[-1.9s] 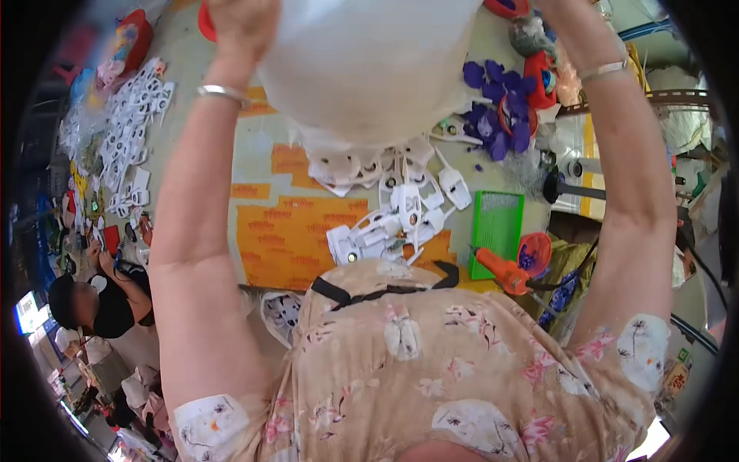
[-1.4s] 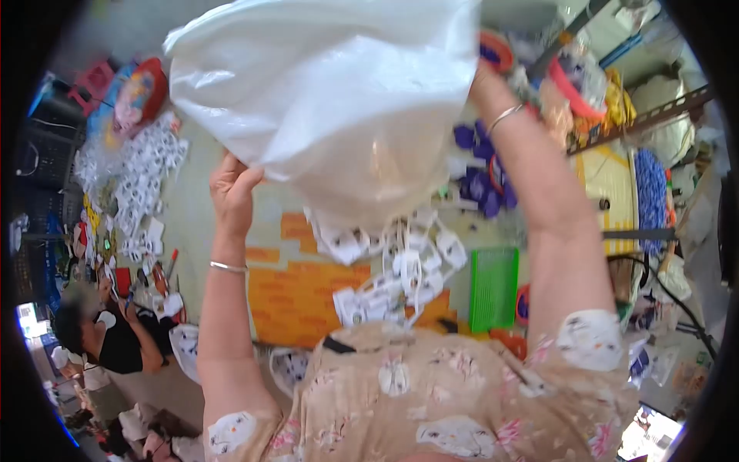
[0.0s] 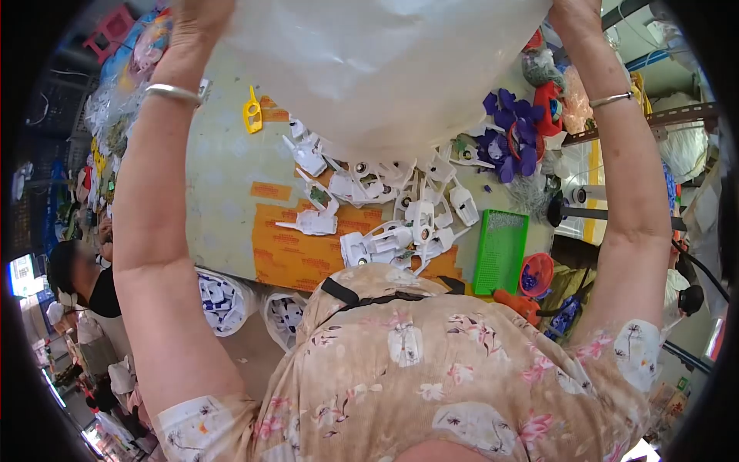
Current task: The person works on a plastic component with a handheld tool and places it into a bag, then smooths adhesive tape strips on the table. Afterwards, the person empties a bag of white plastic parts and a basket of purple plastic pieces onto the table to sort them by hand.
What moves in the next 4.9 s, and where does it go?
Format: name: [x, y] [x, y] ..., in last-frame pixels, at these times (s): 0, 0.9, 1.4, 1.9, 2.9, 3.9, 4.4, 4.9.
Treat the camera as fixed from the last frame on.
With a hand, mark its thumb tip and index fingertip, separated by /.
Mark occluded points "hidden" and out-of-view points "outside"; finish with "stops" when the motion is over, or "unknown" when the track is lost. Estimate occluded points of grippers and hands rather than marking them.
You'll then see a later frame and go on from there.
large translucent white plastic bag: [375, 67] [379, 63] [360, 53] [351, 32] outside [139, 150] [145, 158] [145, 158]
pile of white plastic parts: [387, 202] [387, 202] [387, 202] [387, 202] [377, 147] [348, 133] [359, 146] [370, 153]

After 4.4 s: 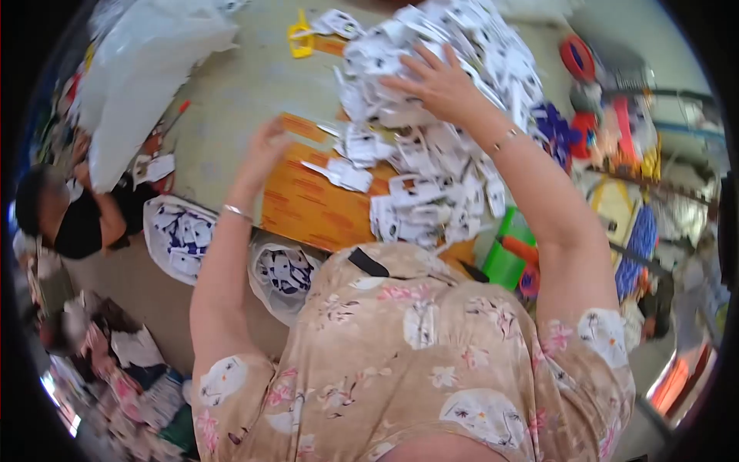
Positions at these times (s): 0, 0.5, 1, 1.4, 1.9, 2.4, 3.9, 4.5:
pile of white plastic parts: [433, 115] [442, 126] [443, 117] [448, 113] [455, 99] [465, 106] [481, 107] [462, 122]
orange electric screwdriver: [521, 249] [521, 249] [521, 249] [521, 249] [521, 249] [521, 249] [535, 284] [560, 272]
left hand: [286, 140]/[275, 120] [361, 238]/[367, 190] [377, 225]/[394, 190] [384, 200]/[405, 169] [376, 194]/[392, 162] [377, 211]/[389, 179] [482, 184]/[490, 185] [468, 252]/[477, 242]
right hand: [424, 96]/[385, 78] [431, 244]/[426, 218] [444, 239]/[446, 208] [458, 215]/[457, 187] [456, 214]/[455, 187] [451, 246]/[457, 232] [491, 282]/[492, 277] [528, 187]/[532, 186]

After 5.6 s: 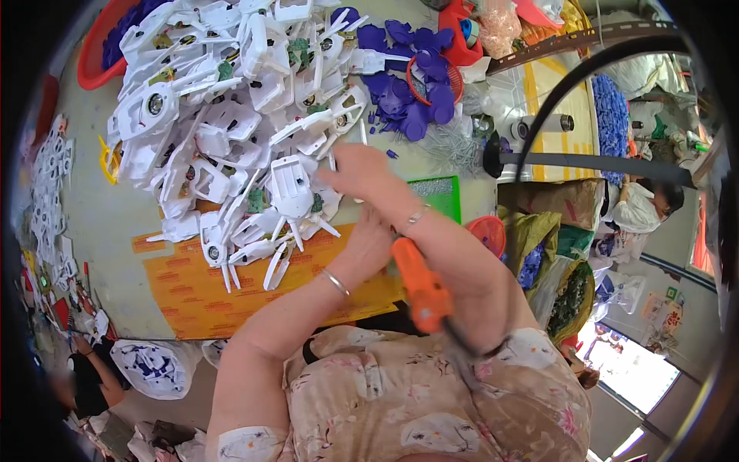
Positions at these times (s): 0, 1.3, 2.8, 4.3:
bunch of small purple plastic pins: [387, 122] [387, 122] [358, 168] [354, 257]
bunch of flat purple plastic covers: [425, 115] [456, 123] [452, 151] [452, 151]
left hand: [396, 239]/[396, 223] [354, 181]/[356, 165] [365, 198]/[368, 183] [331, 270]/[339, 252]
right hand: [328, 167]/[344, 155] [432, 149]/[430, 141] [370, 181]/[365, 166] [352, 214]/[335, 203]

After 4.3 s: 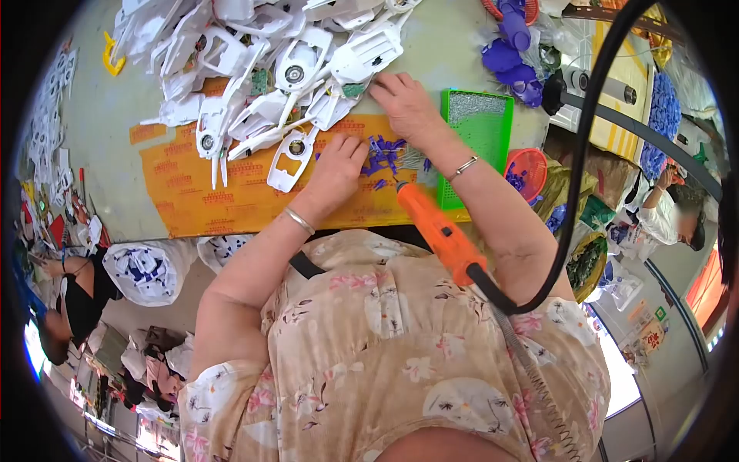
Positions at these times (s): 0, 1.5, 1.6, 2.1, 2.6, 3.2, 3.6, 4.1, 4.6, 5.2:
pile of white plastic parts: [260, 52] [260, 52] [260, 52] [260, 52] outside outside outside [173, 3] hidden hidden
bunch of small purple plastic pins: [382, 156] [375, 179] [368, 176] stops
left hand: [354, 166]/[367, 146] [361, 181]/[377, 162] [351, 170]/[366, 152] [342, 165]/[345, 159] [264, 117]/[267, 100] [245, 214]/[209, 176] [253, 184]/[212, 144] [204, 184]/[158, 159] unknown
right hand: [390, 105]/[372, 89] [435, 181]/[441, 164] [496, 183]/[509, 171] [548, 172]/[547, 169] [354, 245]/[344, 228] [342, 99]/[378, 56] [323, 119]/[371, 55] [379, 67]/[422, 52] [236, 194]/[246, 170] [258, 187]/[264, 167]

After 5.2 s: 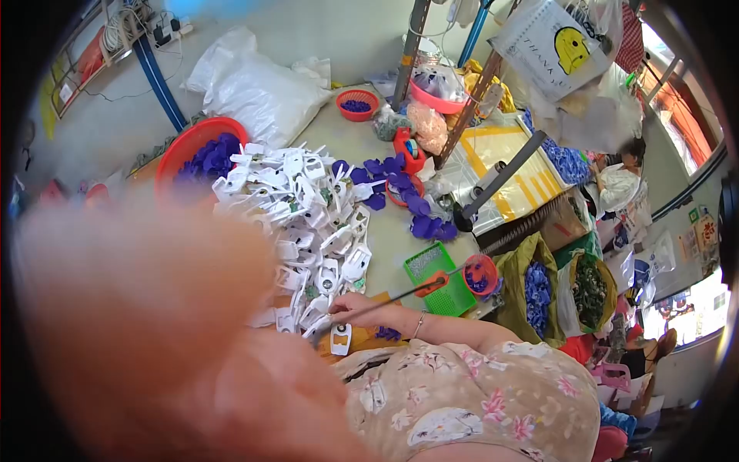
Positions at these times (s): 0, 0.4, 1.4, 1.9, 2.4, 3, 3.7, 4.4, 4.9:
pile of white plastic parts: [303, 225] [303, 225] [228, 281] [264, 255] [285, 261] [251, 235] [274, 221] [280, 217] [281, 212]
left hand: [199, 451]/[62, 234] [170, 159]/[186, 71] [192, 311]/[173, 259] [205, 304]/[191, 245] [218, 301]/[206, 238] [323, 327]/[326, 311] [286, 309]/[292, 291] [294, 319]/[286, 297] [292, 307]/[284, 293]
right hand: [331, 319]/[331, 314] [337, 320]/[336, 313] [322, 298]/[319, 292] [329, 262]/[329, 261] [352, 273]/[365, 259] [346, 271]/[355, 260] [312, 264]/[326, 260] [362, 197]/[367, 191] [365, 197]/[370, 195]

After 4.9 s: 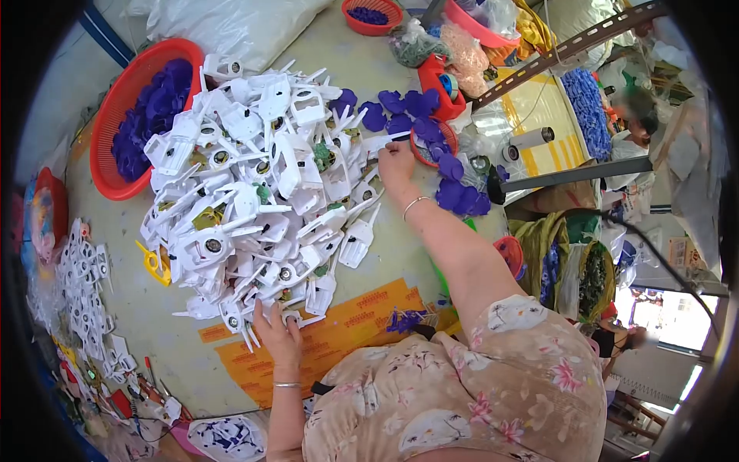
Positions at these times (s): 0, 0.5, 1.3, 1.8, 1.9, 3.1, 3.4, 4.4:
flat purple plastic cover: [427, 129] [427, 129] [442, 150] [412, 204] stops
left hand: [288, 319]/[276, 304] [293, 323]/[282, 311] [368, 256]/[366, 250] stops
right hand: [381, 152]/[386, 148] [376, 158]/[372, 148] [439, 174]/[445, 147] [428, 176]/[436, 150] [430, 159]/[441, 135] [421, 153]/[422, 127] [423, 155]/[420, 129] [422, 99]/[421, 90]

